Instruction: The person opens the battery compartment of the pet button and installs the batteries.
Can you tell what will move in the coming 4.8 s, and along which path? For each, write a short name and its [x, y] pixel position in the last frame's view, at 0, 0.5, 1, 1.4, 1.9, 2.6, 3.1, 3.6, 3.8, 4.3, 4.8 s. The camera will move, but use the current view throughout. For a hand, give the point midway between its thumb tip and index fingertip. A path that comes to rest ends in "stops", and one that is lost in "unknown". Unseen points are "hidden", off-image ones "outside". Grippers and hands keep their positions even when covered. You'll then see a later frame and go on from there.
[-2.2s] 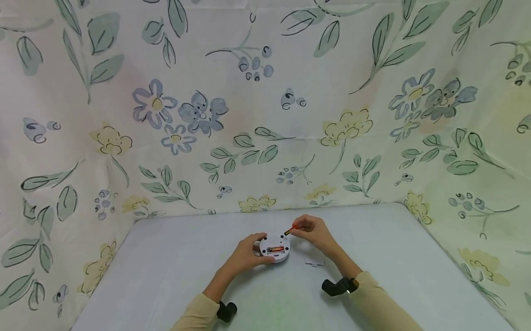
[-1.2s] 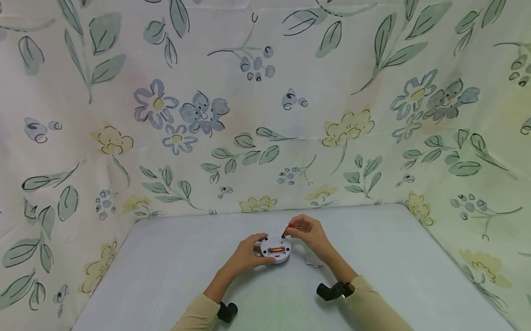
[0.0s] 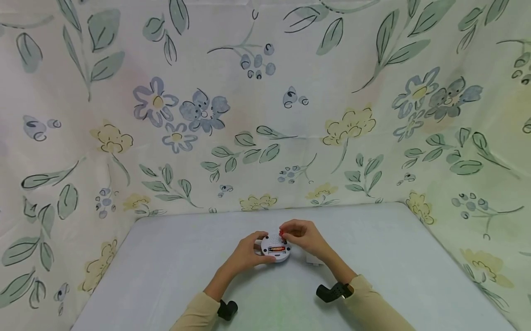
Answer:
orange and black battery: [283, 237] [280, 242] [276, 248] stops
right hand: [282, 234] [279, 240] [272, 250] [271, 253] [274, 257] [274, 261] [279, 256] [294, 241] [301, 240] [311, 242] [316, 251]

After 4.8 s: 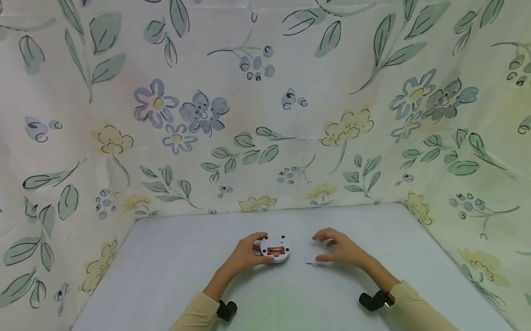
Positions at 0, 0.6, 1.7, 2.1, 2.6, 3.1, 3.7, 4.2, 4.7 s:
white battery cover: [314, 261] [314, 260] [313, 252] [308, 248] [302, 246] [294, 245] [285, 247] [279, 248] [277, 249]
right hand: [315, 251] [317, 263] [317, 256] [313, 251] [306, 249] [298, 248] [291, 249] [284, 252] [282, 254]

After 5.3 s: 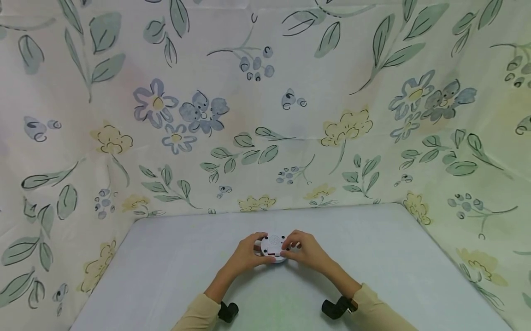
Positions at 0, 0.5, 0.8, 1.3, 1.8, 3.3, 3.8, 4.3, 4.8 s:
right hand: [281, 254] [281, 253] [281, 254] [279, 251] [275, 245] [277, 248] [278, 248] stops

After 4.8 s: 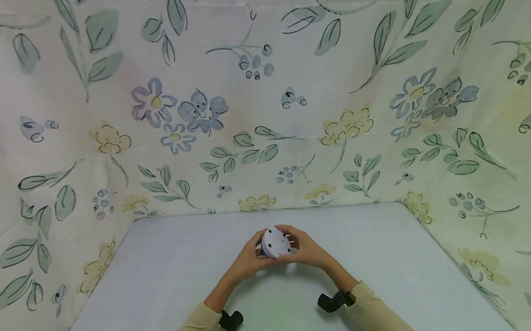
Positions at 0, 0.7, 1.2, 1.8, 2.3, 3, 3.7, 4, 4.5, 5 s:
right hand: [276, 244] [271, 244] [274, 242] [273, 243] [277, 241] [282, 240] [287, 241] [287, 243] [288, 246] [286, 249]

